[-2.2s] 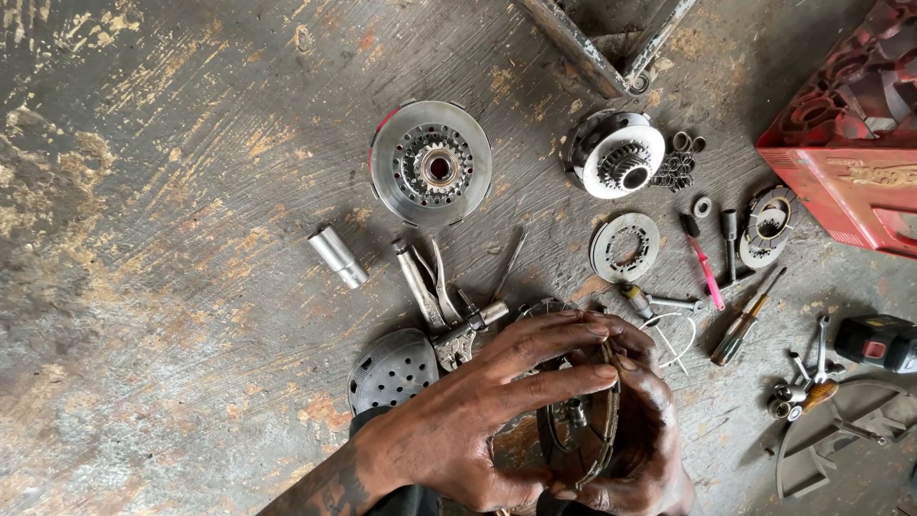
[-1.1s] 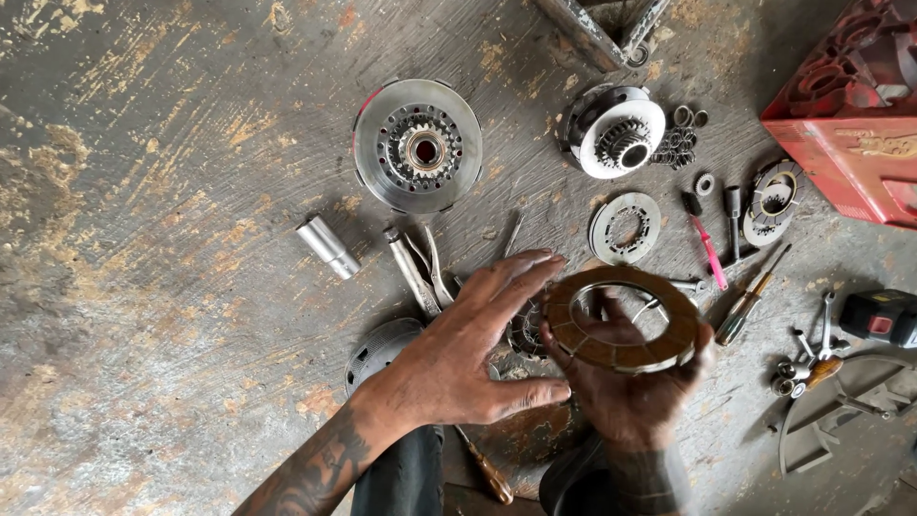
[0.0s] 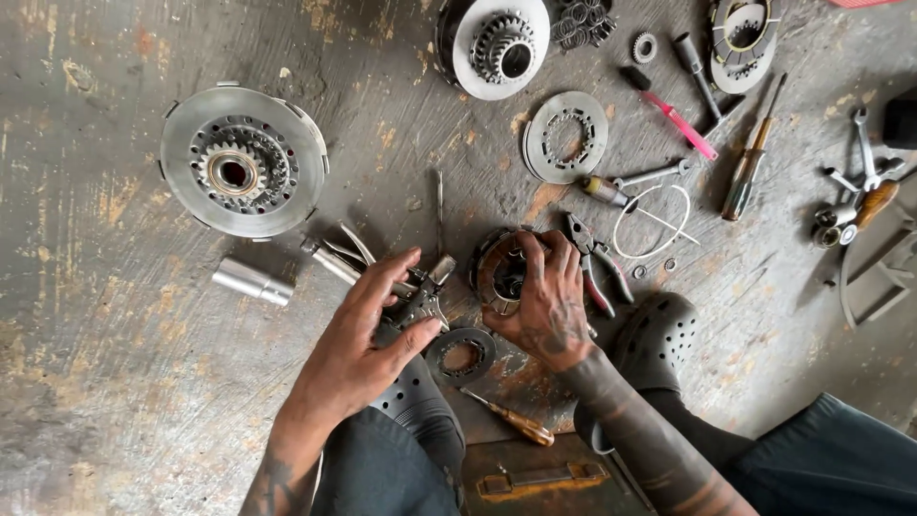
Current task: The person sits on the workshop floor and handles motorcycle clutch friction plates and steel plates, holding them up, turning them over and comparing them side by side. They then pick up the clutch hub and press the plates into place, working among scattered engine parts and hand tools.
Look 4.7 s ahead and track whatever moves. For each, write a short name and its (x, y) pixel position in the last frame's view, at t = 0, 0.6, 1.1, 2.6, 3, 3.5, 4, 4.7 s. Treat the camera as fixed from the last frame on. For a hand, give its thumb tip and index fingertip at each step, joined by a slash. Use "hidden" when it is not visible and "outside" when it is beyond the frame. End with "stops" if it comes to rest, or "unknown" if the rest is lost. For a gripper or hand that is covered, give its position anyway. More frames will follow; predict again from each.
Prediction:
brown friction plate: (512, 272) (512, 270) (513, 268) (493, 310) (495, 311) (536, 305) (553, 306) (601, 296)
brown tabbed friction plate: hidden hidden hidden (485, 312) (486, 313) (469, 301) (469, 297) (481, 302)
left hand: (436, 329)/(417, 255) (440, 328)/(421, 261) (439, 327)/(420, 256) (459, 373)/(471, 300) (452, 375)/(463, 297) (428, 360)/(431, 292) (419, 344)/(411, 283) (415, 351)/(416, 287)
right hand: (489, 311)/(523, 229) (492, 312)/(522, 227) (501, 311)/(523, 221) (477, 390)/(526, 245) (481, 386)/(529, 248) (496, 385)/(549, 231) (530, 394)/(573, 229) (623, 388)/(593, 242)

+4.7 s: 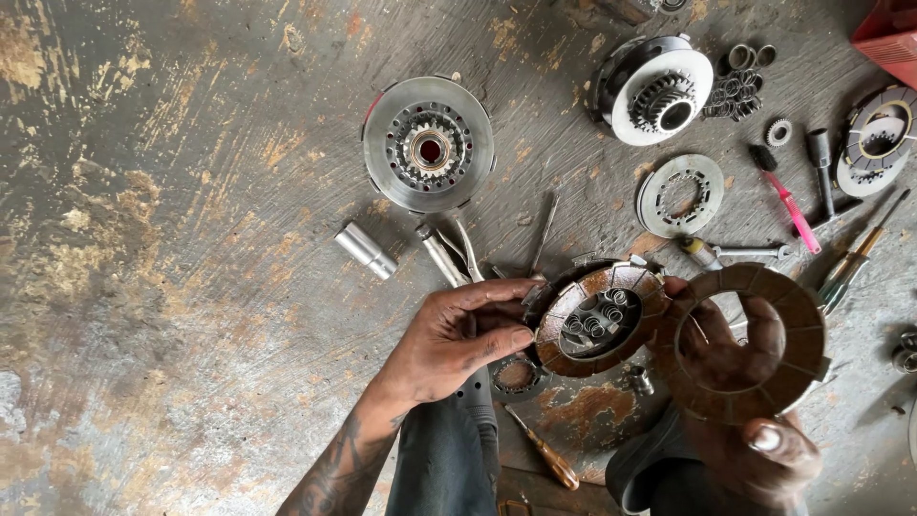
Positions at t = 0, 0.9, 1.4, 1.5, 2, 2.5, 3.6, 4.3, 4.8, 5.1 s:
brown friction plate: (742, 343) (663, 357) (641, 359) (637, 357) (662, 360) (813, 332) (891, 298) (784, 315) (754, 315) (745, 314)
brown tabbed friction plate: (600, 318) (605, 320) (589, 321) (588, 320) (604, 321) (574, 301) (469, 286) (437, 297) (419, 297) (421, 299)
left hand: (524, 345)/(536, 288) (530, 354)/(546, 292) (541, 368)/(561, 286) (541, 369)/(560, 286) (550, 370)/(562, 303) (530, 347)/(543, 280) (419, 327)/(427, 261) (383, 338)/(383, 273) (370, 345)/(364, 279) (370, 346)/(365, 278)
right hand: (752, 433)/(741, 292) (776, 431)/(747, 255) (677, 438)/(698, 284) (677, 438)/(698, 283) (689, 434)/(729, 274) (879, 394)/(754, 269) (728, 311)/(868, 277) (660, 318)/(781, 291) (656, 327)/(767, 295) (639, 325)/(744, 287)

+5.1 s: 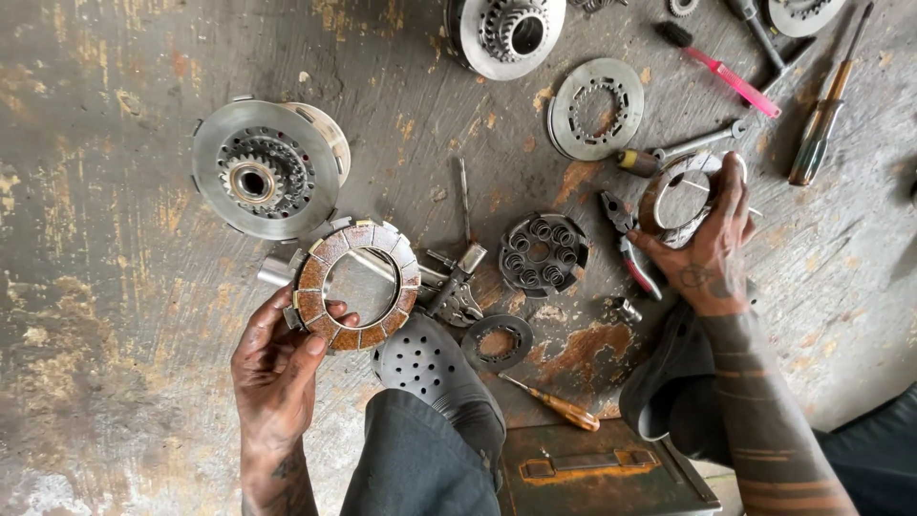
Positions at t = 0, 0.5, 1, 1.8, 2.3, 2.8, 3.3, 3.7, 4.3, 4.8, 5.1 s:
brown friction plate: (685, 198) (656, 198) (651, 195) (647, 198) (643, 203) (645, 189) stops
brown tabbed friction plate: (358, 285) (357, 280) (361, 283) (369, 281) (374, 286) (372, 283) (365, 279) (368, 274) (384, 269) stops
dark toothed steel plate: (496, 343) (496, 343) (496, 343) (496, 343) (496, 343) (496, 343) (489, 334) (521, 363) (648, 107) (617, 100) (619, 97)
left hand: (318, 346)/(292, 283) (318, 341)/(291, 280) (320, 342)/(297, 280) (327, 338)/(307, 278) (333, 342)/(311, 282) (332, 340)/(306, 280) (324, 341)/(299, 278) (330, 339)/(301, 275) (344, 327)/(320, 259) (350, 325)/(328, 262) (347, 327)/(328, 269)
right hand: (626, 235)/(730, 157) (602, 233)/(702, 158) (597, 231)/(688, 162) (591, 237)/(677, 168) (602, 227)/(699, 162) (582, 147)/(649, 56) (511, 317)/(508, 299) (539, 352)/(541, 341) (683, 68)/(669, 59) (661, 60)/(646, 52) (639, 69)/(645, 42)

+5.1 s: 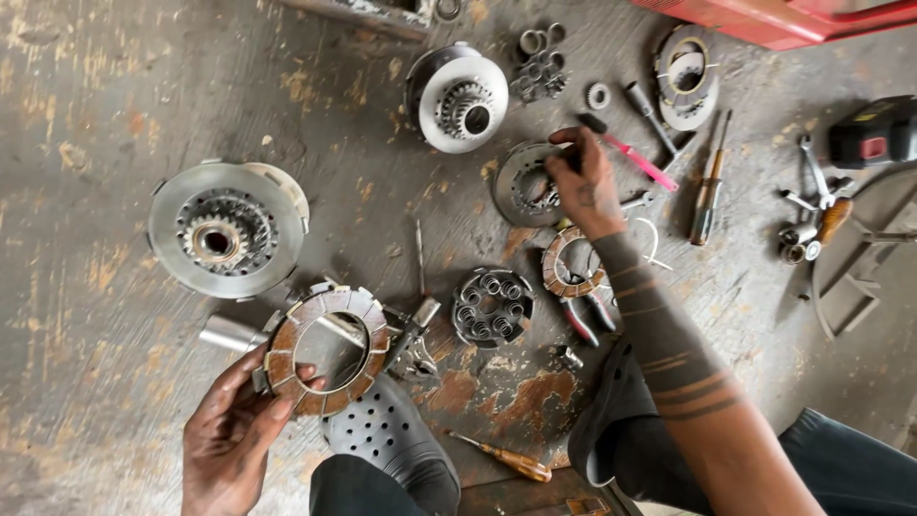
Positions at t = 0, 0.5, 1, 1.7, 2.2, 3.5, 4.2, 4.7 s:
brown tabbed friction plate: (328, 350) (322, 355) (316, 358) (323, 363) (333, 365) (343, 370) (429, 340) outside
dark toothed steel plate: (534, 185) (526, 181) (523, 182) (559, 226) (517, 327) (576, 278) (641, 307) hidden
left hand: (283, 413)/(263, 353) (282, 418)/(260, 353) (276, 422)/(250, 357) (282, 424)/(261, 356) (290, 427)/(272, 360) (300, 428)/(284, 359) (376, 398)/(372, 310) unknown
right hand: (550, 160)/(552, 139) (545, 163)/(550, 128) (539, 174)/(557, 138) (584, 225)/(582, 196) (539, 316)/(525, 295) (594, 279)/(604, 253) (589, 350)/(642, 248) unknown

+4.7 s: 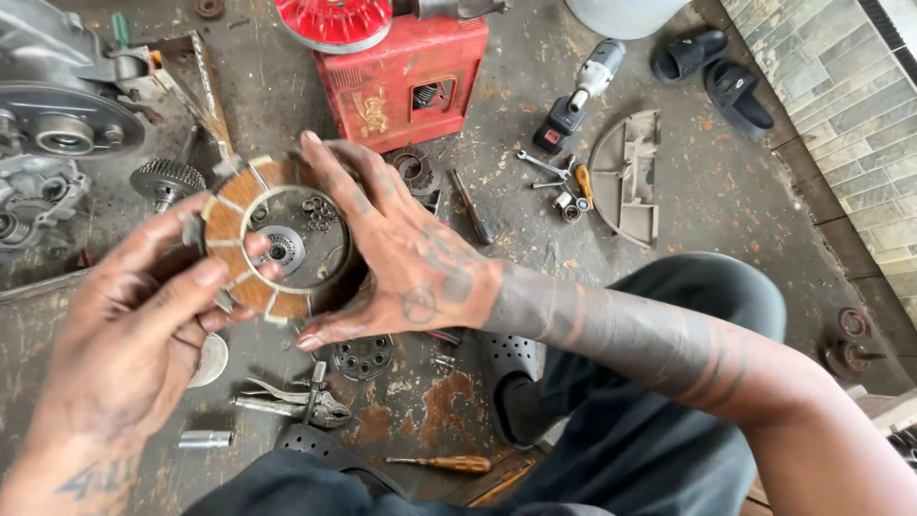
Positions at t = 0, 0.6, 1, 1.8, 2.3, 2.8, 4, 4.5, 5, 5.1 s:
brown tabbed friction plate: (279, 239) (309, 251) (305, 250) (311, 262) (346, 185) (361, 164) (394, 148) stops
black tabbed friction plate: hidden hidden (347, 242) (283, 271) (253, 277) (220, 282) (216, 290) (218, 292) (231, 295) (241, 294)
left hand: (208, 279)/(208, 189) (252, 287)/(251, 235) (276, 297)/(294, 269) (235, 305)/(283, 232) (164, 296)/(280, 229) (122, 308)/(245, 233) (112, 316)/(237, 238) (120, 316)/(245, 243) (125, 313)/(276, 246) (140, 312)/(287, 259)
right hand: (306, 346)/(309, 138) (332, 336)/(315, 149) (338, 335)/(308, 169) (348, 358)/(301, 182) (400, 195)/(311, 159) (420, 161)/(321, 145) (475, 154)/(351, 132) (477, 156)/(356, 119) (487, 161)/(348, 117) (483, 157)/(345, 127)

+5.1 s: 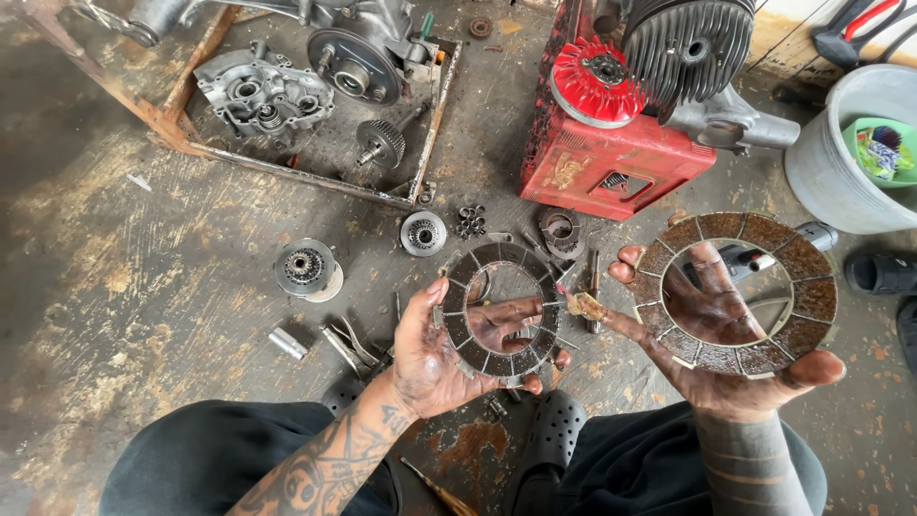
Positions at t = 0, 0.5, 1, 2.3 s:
brown tabbed friction plate: (735, 294) (727, 297) (738, 294) (681, 251)
black tabbed friction plate: (502, 310) (505, 312) (496, 307) outside
left hand: (439, 281)/(544, 304) (446, 286)/(553, 301) (435, 283)/(536, 306) outside
right hand: (836, 363)/(685, 252) (827, 363)/(684, 255) (826, 369)/(691, 240) (656, 246)/(643, 218)

